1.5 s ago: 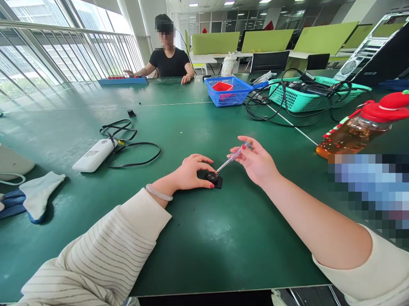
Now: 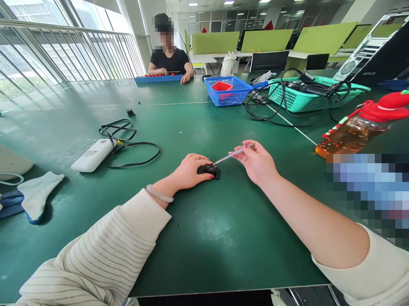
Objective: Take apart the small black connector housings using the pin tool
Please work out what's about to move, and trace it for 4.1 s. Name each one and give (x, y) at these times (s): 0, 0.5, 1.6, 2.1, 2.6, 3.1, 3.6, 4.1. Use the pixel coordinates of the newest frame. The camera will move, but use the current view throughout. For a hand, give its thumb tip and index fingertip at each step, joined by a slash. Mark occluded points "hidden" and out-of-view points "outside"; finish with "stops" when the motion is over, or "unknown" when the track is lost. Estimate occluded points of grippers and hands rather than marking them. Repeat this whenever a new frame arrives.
pin tool with clear handle: (233, 154) (235, 156) (233, 161) (235, 158) (238, 162) (234, 166) (233, 167) (229, 171)
small black connector insert: (211, 167) (211, 168) (207, 161) (209, 156) (216, 145) stops
left hand: (213, 176)/(214, 167) (213, 176)/(215, 168) (209, 168)/(209, 162) (210, 171)/(208, 163) (210, 173)/(211, 162) (210, 176)/(210, 165) stops
right hand: (241, 143)/(245, 144) (245, 142)/(249, 144) (239, 157)/(234, 163) (237, 157)/(233, 161) (242, 153)/(237, 162) (231, 165)/(230, 171) (231, 162)/(231, 169) (227, 168)/(227, 173)

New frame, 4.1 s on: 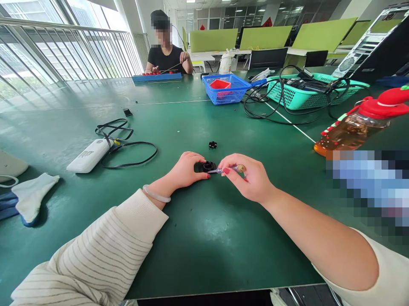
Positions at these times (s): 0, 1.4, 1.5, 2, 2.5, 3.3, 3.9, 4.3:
pin tool with clear handle: (227, 170) (232, 160) (239, 150) (231, 145) (233, 146) (235, 146) (232, 153) (234, 153)
black square connector housing: (210, 167) (208, 163) (208, 166) (207, 165) (202, 162) (225, 183) (112, 183) (101, 189)
black connector retaining clip: (198, 167) (200, 161) (204, 155) (196, 159) hidden hidden hidden (94, 180)
left hand: (210, 177)/(207, 164) (209, 164)/(211, 154) (204, 159)/(207, 149) (199, 162)/(201, 153) (204, 165)/(206, 157) (228, 186)/(229, 183) (121, 183)/(122, 177) (96, 178)/(99, 177)
right hand: (225, 167)/(224, 173) (238, 153)/(233, 158) (246, 148)/(241, 151) (231, 145)/(231, 146) (237, 142)/(236, 145) (248, 138)/(249, 143) (245, 143)/(246, 146) (245, 143)/(246, 146)

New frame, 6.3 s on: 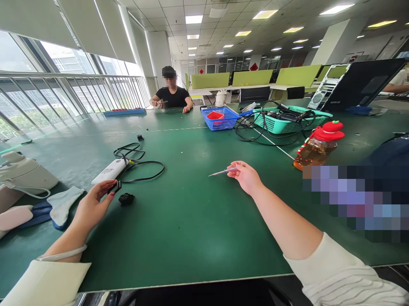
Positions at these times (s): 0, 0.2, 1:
black connector retaining clip: (115, 187) (120, 191) (119, 200)
left hand: (117, 192)/(116, 183) (120, 196)/(121, 184) (131, 200)/(131, 190)

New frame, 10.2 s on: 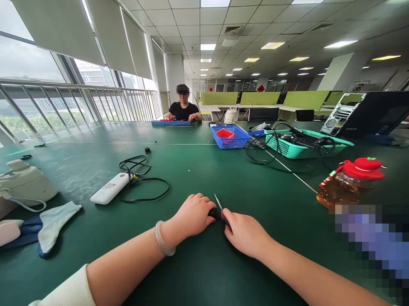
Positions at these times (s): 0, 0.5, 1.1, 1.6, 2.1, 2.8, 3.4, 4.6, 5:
pin tool with clear handle: (222, 210) (221, 219) (215, 227) (216, 231) (221, 223) (221, 225) (223, 223) (238, 200) (232, 205)
black square connector housing: (215, 213) (208, 206) stops
small black connector insert: (208, 208) (208, 202) (208, 203) (208, 201) (208, 200) (209, 200) (209, 199) (222, 196) (222, 196)
left hand: (214, 219)/(215, 210) (209, 210)/(212, 199) stops
right hand: (230, 223)/(225, 221) (226, 228)/(219, 228) (221, 240)/(215, 242) (216, 236)/(213, 235) (220, 222)/(217, 224) (221, 224)/(218, 227) (224, 223)/(219, 226) (238, 196)/(238, 198) (230, 204)/(228, 204)

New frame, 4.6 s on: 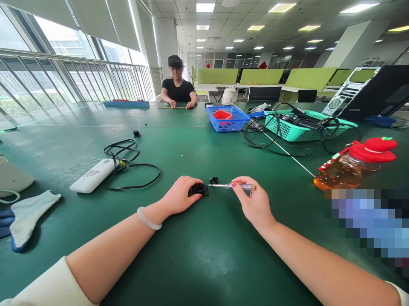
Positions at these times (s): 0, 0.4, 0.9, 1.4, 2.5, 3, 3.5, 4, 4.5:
pin tool with clear handle: (232, 186) (226, 191) (227, 196) (219, 212) (224, 199) (223, 199) (238, 180) (238, 181) (234, 184)
black connector retaining clip: (193, 190) (193, 190) (193, 190) (194, 192) (196, 192) (196, 190) (195, 181) (194, 183) hidden
left hand: (200, 194)/(203, 185) (200, 195)/(204, 185) (202, 197)/(204, 184) (202, 199)/(205, 184) (202, 198)/(206, 184) (203, 194)/(207, 183) (188, 182)/(196, 175) (189, 184)/(196, 180) (204, 196)/(208, 183)
right hand: (233, 181)/(232, 184) (223, 190)/(221, 191) (225, 195)/(226, 188) (216, 212)/(214, 210) (222, 200)/(221, 199) (222, 199)/(220, 199) (238, 179)/(237, 178) (240, 176)/(240, 176) (235, 181)/(235, 179)

